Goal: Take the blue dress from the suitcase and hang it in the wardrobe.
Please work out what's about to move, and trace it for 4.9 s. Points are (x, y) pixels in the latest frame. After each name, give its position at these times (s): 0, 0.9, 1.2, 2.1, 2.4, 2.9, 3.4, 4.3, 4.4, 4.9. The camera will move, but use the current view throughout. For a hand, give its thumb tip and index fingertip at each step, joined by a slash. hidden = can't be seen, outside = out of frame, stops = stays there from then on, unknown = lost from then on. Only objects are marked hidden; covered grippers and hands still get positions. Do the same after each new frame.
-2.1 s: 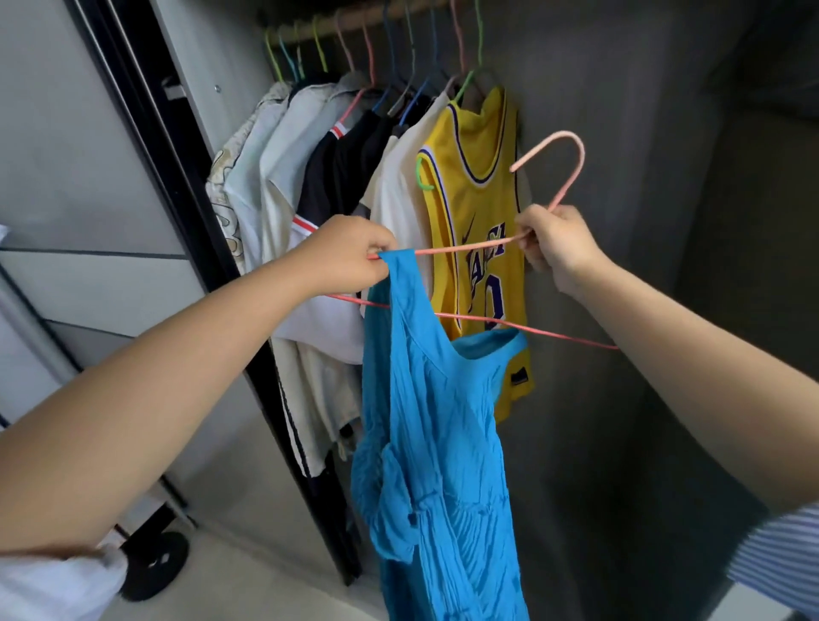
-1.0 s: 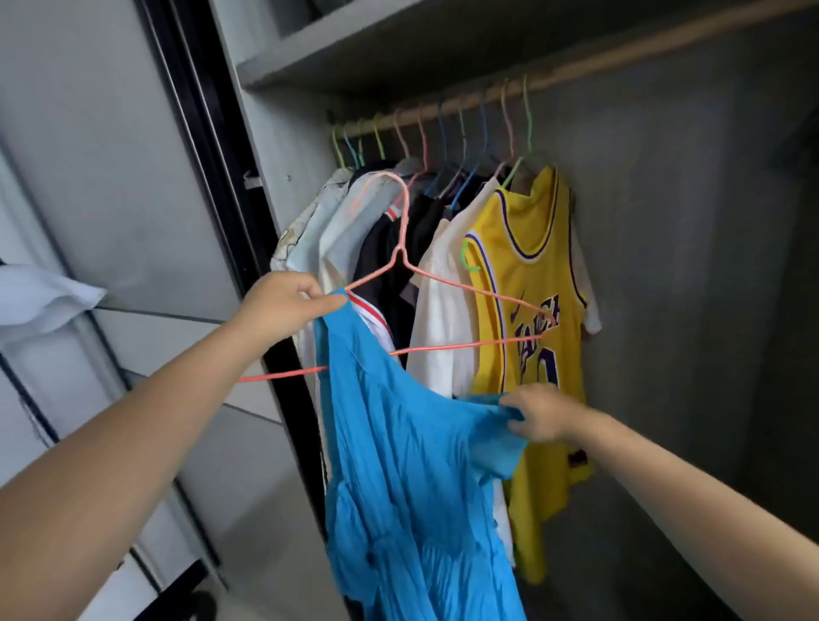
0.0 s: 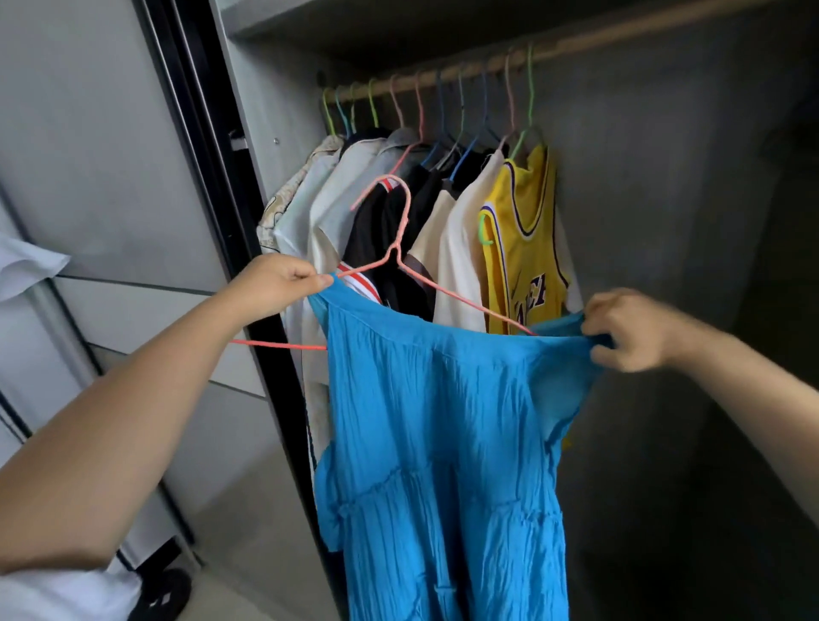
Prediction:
blue sleeveless dress: (445, 461) (614, 465) (670, 501) (656, 435) (705, 414) (726, 367) (597, 315) (541, 371) (534, 389) (534, 389)
pink wire hanger: (395, 262) (567, 189) (675, 193) (672, 137) (635, 104) (695, 58) (590, 78) (544, 124) (538, 124) hidden
left hand: (330, 277)/(307, 301) (476, 236)/(463, 260) (552, 236)/(551, 250) (517, 221)/(530, 208) (515, 211)/(522, 208) (455, 238)/(458, 205) (480, 177)/(458, 198) (434, 218)/(433, 209) (416, 241)/(414, 236) (211, 443)/(213, 436)
right hand: (598, 357)/(620, 357) (777, 208)/(789, 214) outside outside outside (816, 94)/outside (621, 100)/(630, 103) (519, 157)/(546, 145) (500, 177)/(522, 160) (320, 411)/(323, 401)

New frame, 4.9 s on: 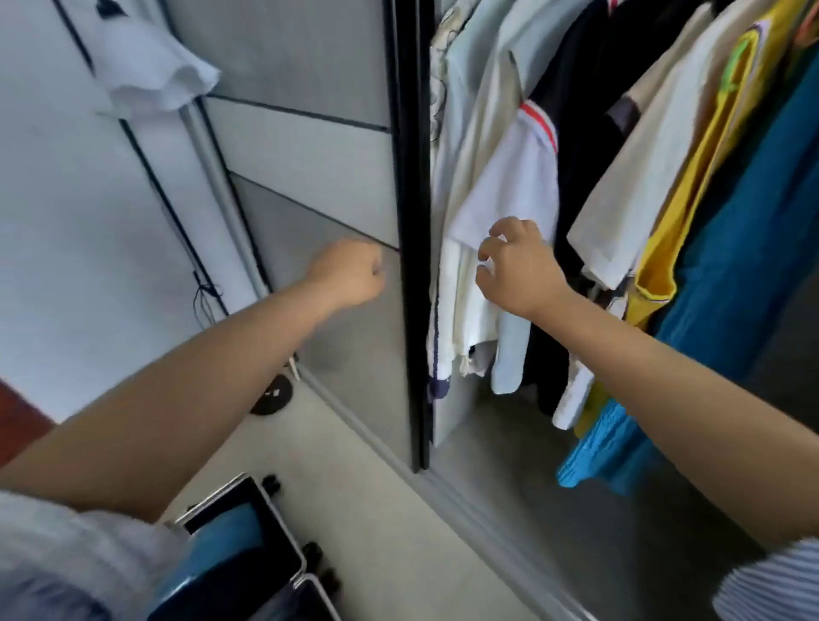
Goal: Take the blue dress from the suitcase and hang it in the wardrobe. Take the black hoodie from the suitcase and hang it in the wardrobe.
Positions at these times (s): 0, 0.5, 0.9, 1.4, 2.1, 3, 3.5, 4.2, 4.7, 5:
black and blue sweatshirt: (218, 551) (218, 551) (218, 551) (218, 551) (212, 559) (236, 594) (215, 620) (137, 612) (84, 516) (18, 473)
left hand: (378, 267)/(375, 263) (40, 547)/(44, 536) outside outside outside outside outside outside outside outside
right hand: (486, 261)/(484, 254) (239, 505)/(249, 500) (110, 617)/(126, 610) outside (217, 611)/(215, 599) outside outside (88, 590)/(76, 600) outside outside

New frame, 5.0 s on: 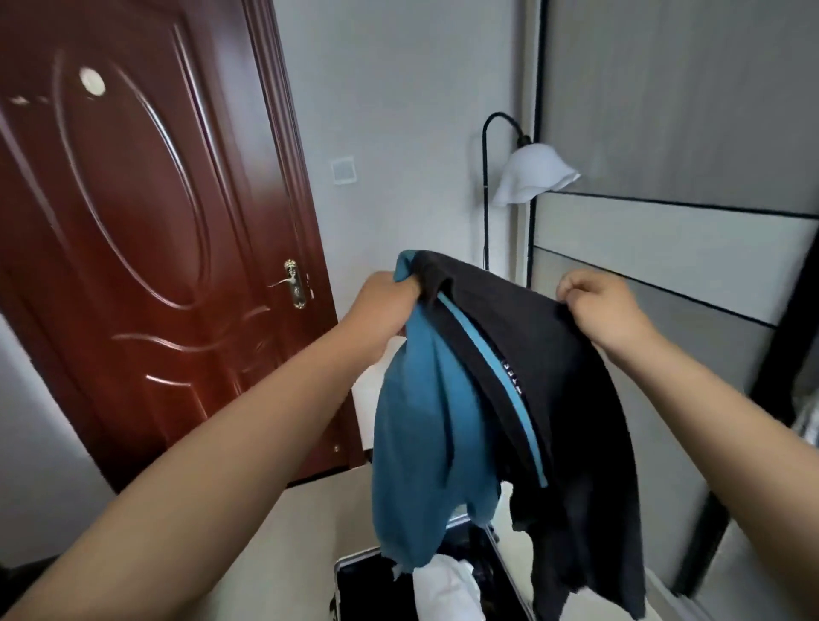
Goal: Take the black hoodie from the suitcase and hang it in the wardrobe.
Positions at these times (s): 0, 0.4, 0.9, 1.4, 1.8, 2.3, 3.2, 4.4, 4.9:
black and blue sweatshirt: (512, 416) (520, 545) (496, 533) (626, 581) outside outside outside outside outside
left hand: (425, 277)/(433, 291) (524, 290)/(514, 313) (440, 349)/(442, 371) (524, 374)/(514, 362) (761, 502)/(761, 514) outside outside outside outside
right hand: (566, 295)/(556, 301) (488, 435)/(517, 402) (501, 368)/(537, 419) (680, 361)/(663, 367) outside unknown

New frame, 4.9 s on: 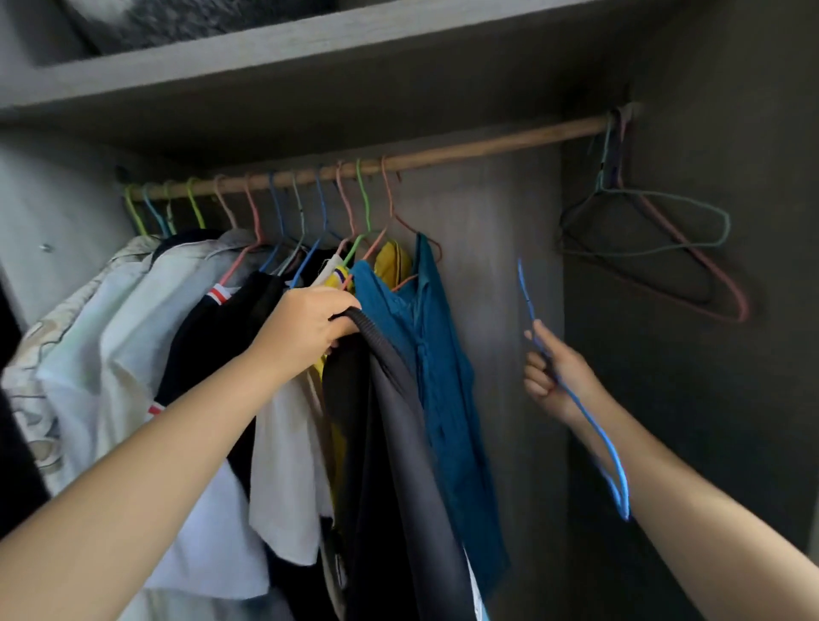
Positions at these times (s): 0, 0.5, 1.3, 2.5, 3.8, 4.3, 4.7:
black and blue sweatshirt: (390, 487) (342, 576) outside hidden hidden hidden hidden
blue wire hanger: (557, 374) (521, 405) (709, 558) outside hidden hidden hidden
left hand: (362, 322)/(360, 329) (304, 375)/(304, 381) (136, 575)/(99, 605) unknown
right hand: (527, 329)/(534, 343) (496, 364)/(505, 392) (508, 479)/(503, 522) (260, 567)/(223, 615) outside outside outside

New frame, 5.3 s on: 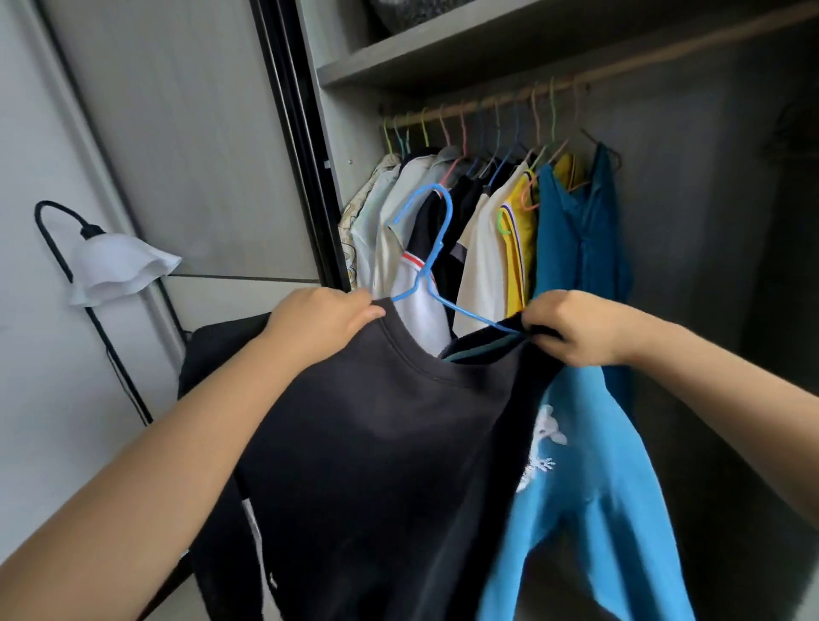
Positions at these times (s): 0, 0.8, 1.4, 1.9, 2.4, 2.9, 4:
black and blue sweatshirt: (422, 467) (460, 420) (489, 426) (508, 430) (581, 463) (799, 549) (621, 250)
blue wire hanger: (425, 288) (484, 215) (471, 243) (524, 258) (563, 288) (773, 283) (632, 95)
left hand: (382, 302)/(355, 299) (433, 243)/(389, 279) (352, 279)/(338, 301) (388, 296)/(365, 308) (449, 323)/(451, 302) (677, 288)/(648, 303) (539, 161)/(520, 165)
right hand: (535, 333)/(542, 337) (531, 259)/(586, 275) (599, 274)/(656, 281) (600, 282)/(653, 285) (695, 355)/(701, 359) outside (646, 133)/(654, 143)

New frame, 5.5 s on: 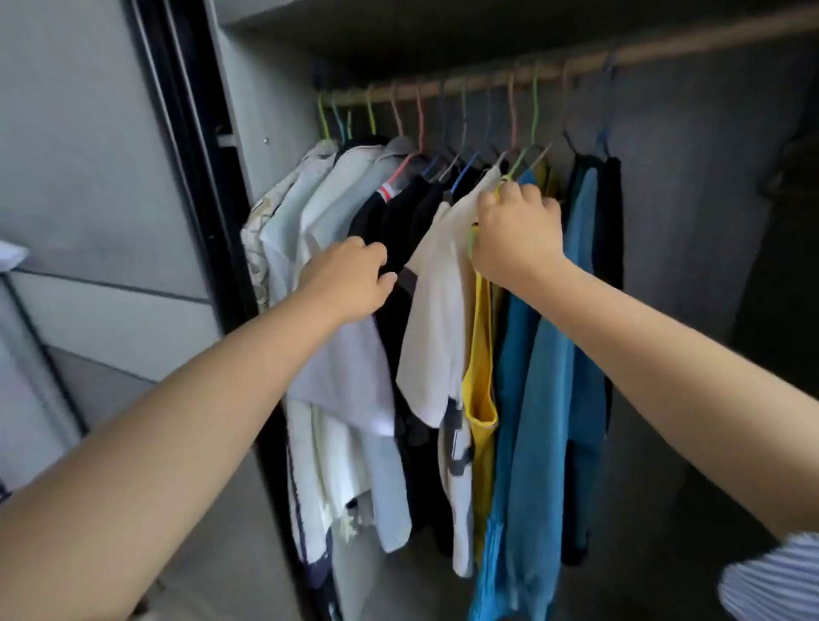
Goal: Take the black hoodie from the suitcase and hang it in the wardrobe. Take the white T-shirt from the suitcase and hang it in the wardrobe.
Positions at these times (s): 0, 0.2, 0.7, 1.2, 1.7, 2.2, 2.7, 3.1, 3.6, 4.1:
left hand: (392, 265)/(380, 254) (239, 372)/(231, 363) outside unknown
right hand: (482, 234)/(494, 203) (346, 363)/(348, 357) outside outside outside outside outside outside outside outside

